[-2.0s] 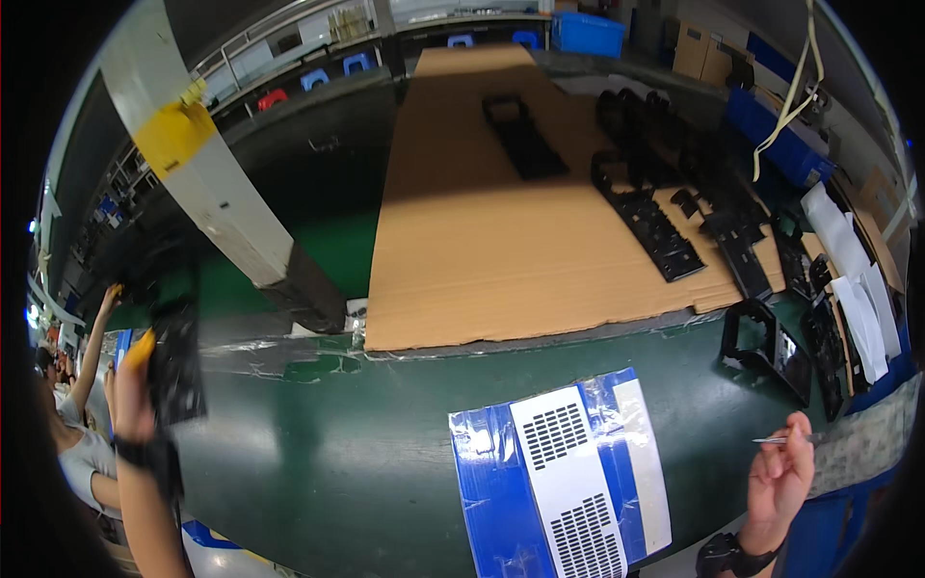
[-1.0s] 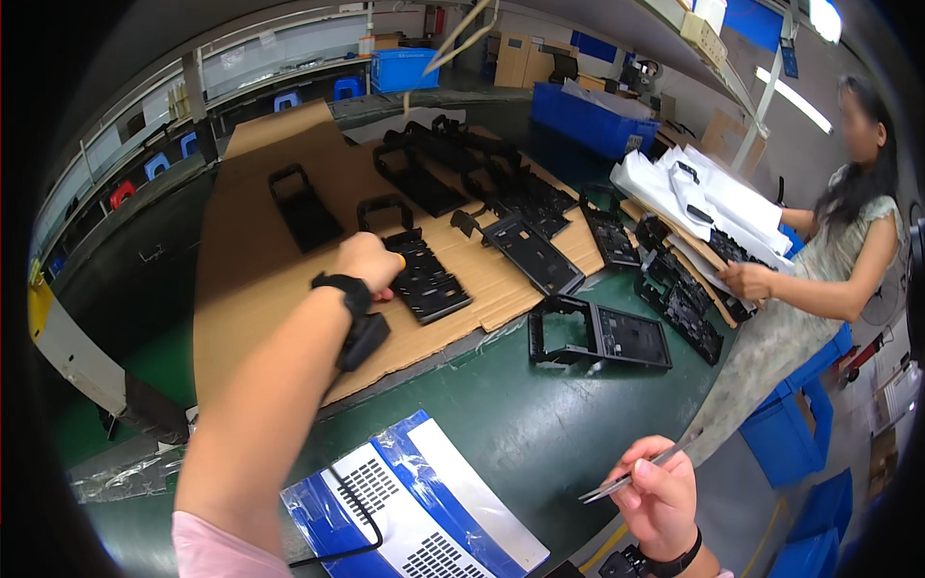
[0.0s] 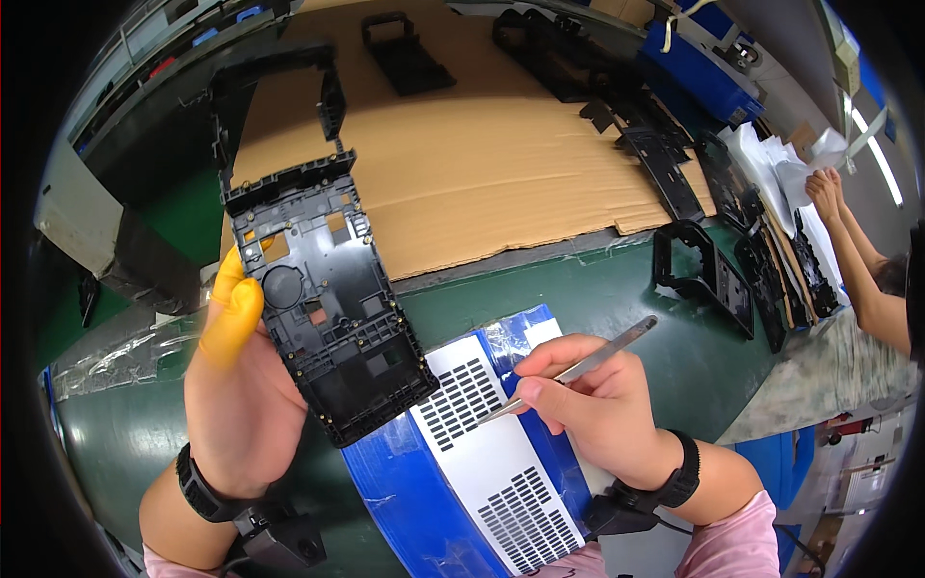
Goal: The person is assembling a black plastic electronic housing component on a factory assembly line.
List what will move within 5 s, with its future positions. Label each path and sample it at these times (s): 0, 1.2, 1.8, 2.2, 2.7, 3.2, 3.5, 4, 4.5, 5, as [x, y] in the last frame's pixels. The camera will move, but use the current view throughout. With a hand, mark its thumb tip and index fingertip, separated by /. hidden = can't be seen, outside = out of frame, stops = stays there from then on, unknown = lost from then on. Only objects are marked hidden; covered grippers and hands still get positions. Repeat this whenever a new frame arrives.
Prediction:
metal tweezers: [567, 374] [570, 416] [567, 412] [567, 414] [575, 414] [586, 346] [581, 349] [594, 410] [582, 415] [569, 419]
black plastic housing: [315, 260] [407, 327] [412, 332] [408, 332] [413, 331] [292, 241] [308, 259] [409, 353] stops
left hand: [248, 280]/[280, 223] [367, 384]/[386, 309] [437, 457]/[387, 323] [435, 460]/[386, 329] [441, 464]/[382, 329] [283, 350]/[266, 240] [255, 301]/[281, 245] [373, 402]/[381, 322] [377, 415]/[388, 332] [394, 431]/[387, 331]
right hand: [528, 390]/[522, 373] [534, 439]/[520, 399] [533, 428]/[516, 393] [532, 433]/[515, 397] [525, 435]/[511, 396] [555, 355]/[547, 332] [548, 359]/[539, 338] [552, 432]/[536, 389] unknown

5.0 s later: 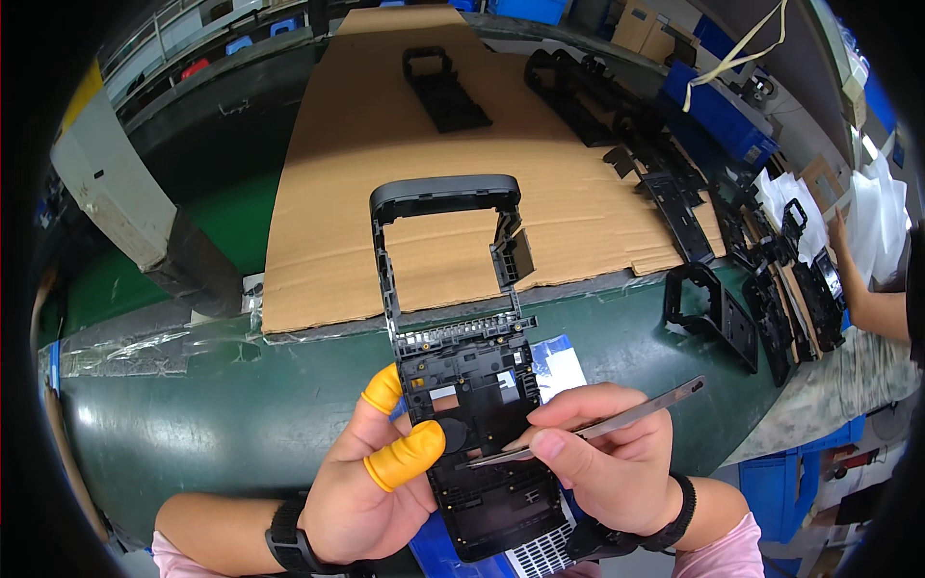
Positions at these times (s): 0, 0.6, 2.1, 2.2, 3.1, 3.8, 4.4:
metal tweezers: [590, 431] [721, 388] [796, 512] [795, 512] [603, 377] [596, 384] [617, 408]
black plastic housing: [467, 376] [230, 460] hidden hidden hidden hidden hidden
black plastic housing: [713, 314] [713, 314] [728, 367] [730, 375] [360, 405] [419, 267] [482, 324]
left hand: [443, 436]/[437, 352] [199, 536]/[192, 435] [729, 360]/[729, 332] [728, 364]/[730, 339] [309, 446]/[321, 385] [410, 302]/[412, 245] [476, 381]/[471, 311]
right hand: [546, 450]/[536, 415] [733, 387]/[724, 376] [805, 507]/[806, 500] [804, 508]/[805, 501] [572, 386]/[565, 376] [555, 398]/[548, 383] [585, 420]/[578, 390]

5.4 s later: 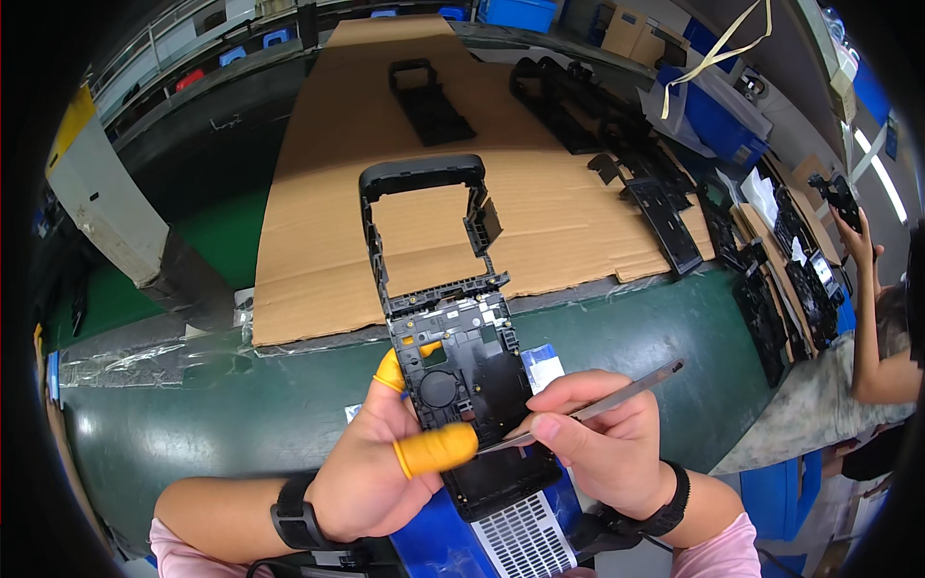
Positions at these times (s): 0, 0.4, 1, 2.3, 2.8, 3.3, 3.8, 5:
metal tweezers: [585, 413] [620, 375] [579, 379] [589, 413] [598, 414] hidden hidden [745, 469]
black plastic housing: [454, 342] [352, 251] [374, 275] [472, 360] [451, 372] [123, 397] hidden hidden
black plastic housing: hidden hidden hidden [674, 313] [674, 313] [674, 313] [674, 313] [505, 335]
left hand: [465, 428]/[445, 339] [392, 382]/[344, 251] [343, 309]/[358, 254] [437, 397]/[453, 343] [452, 469]/[432, 356] [97, 392]/[117, 378] [174, 323]/[167, 313] [517, 346]/[507, 248]
right hand: [548, 431]/[535, 400] [584, 382]/[578, 362] [546, 389]/[540, 371] [551, 422]/[542, 392] [563, 422]/[557, 386] outside outside [717, 483]/[713, 471]

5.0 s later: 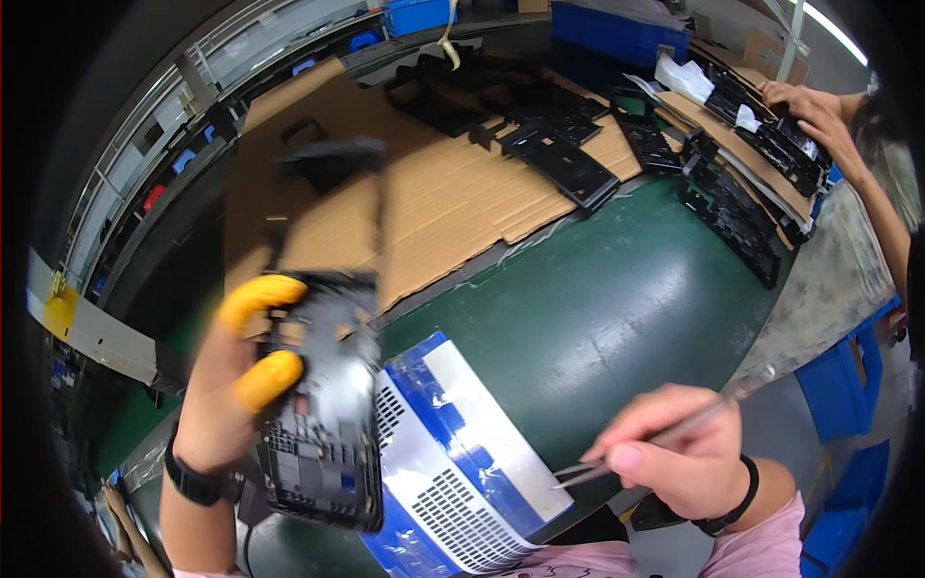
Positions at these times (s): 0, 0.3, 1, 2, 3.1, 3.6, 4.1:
metal tweezers: [665, 435] [452, 345] [448, 358] [425, 385] [443, 372] [412, 380] [420, 379]
black plastic housing: [324, 347] [290, 356] [290, 320] [346, 350] [281, 314] [363, 352] [367, 355]
left hand: [292, 356]/[287, 286] [273, 373]/[219, 280] [252, 335]/[288, 308] [342, 413]/[331, 342] [234, 329]/[276, 298] [306, 371]/[344, 348] [298, 370]/[362, 352]
right hand: [618, 459]/[609, 444] [414, 372]/[412, 365] [423, 376]/[417, 366] [405, 407]/[392, 379] [417, 386]/[409, 374] [397, 393]/[387, 360] [402, 393]/[389, 363]

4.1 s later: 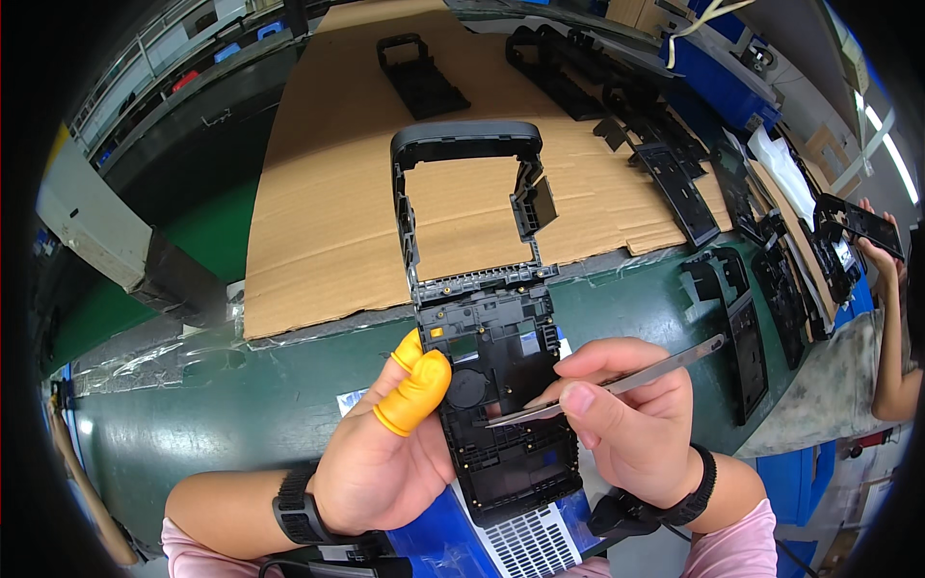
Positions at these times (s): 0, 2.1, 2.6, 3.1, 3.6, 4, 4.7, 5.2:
metal tweezers: [610, 389] hidden hidden [827, 515] [812, 499] [721, 508] [577, 373] [572, 372]
black plastic housing: hidden hidden hidden [676, 302] [627, 280] [491, 462] [355, 229] [399, 272]
left hand: [419, 339]/[486, 327] [252, 577]/[248, 554] [663, 518]/[673, 491] [645, 360]/[633, 355] [681, 310]/[658, 295] [409, 496]/[381, 299] [330, 268]/[348, 220] unknown

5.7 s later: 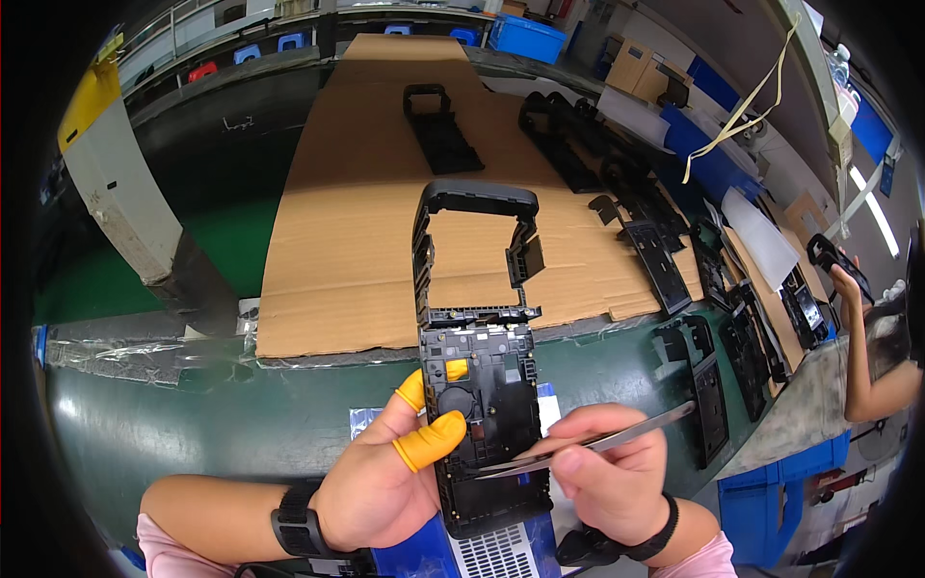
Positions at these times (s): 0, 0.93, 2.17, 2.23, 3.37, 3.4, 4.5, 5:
metal tweezers: [585, 447] [580, 448] [567, 412] [567, 409] [592, 442] [588, 443] [662, 377] [636, 392]
black plastic housing: [481, 364] [482, 368] [383, 297] [383, 293] [491, 393] [486, 394] [151, 478] hidden
left hand: [461, 420]/[471, 364] [466, 430]/[474, 365] [328, 295]/[397, 282] [331, 295]/[398, 283] [446, 409]/[489, 389] [447, 408]/[489, 387] [108, 467]/[118, 443] [183, 431]/[184, 420]
right hand: [566, 458]/[559, 425] [551, 462]/[544, 429] [542, 412]/[541, 394] [542, 411]/[541, 393] [562, 447]/[557, 422] [562, 445]/[557, 421] [675, 364]/[664, 351] [628, 388]/[618, 373]

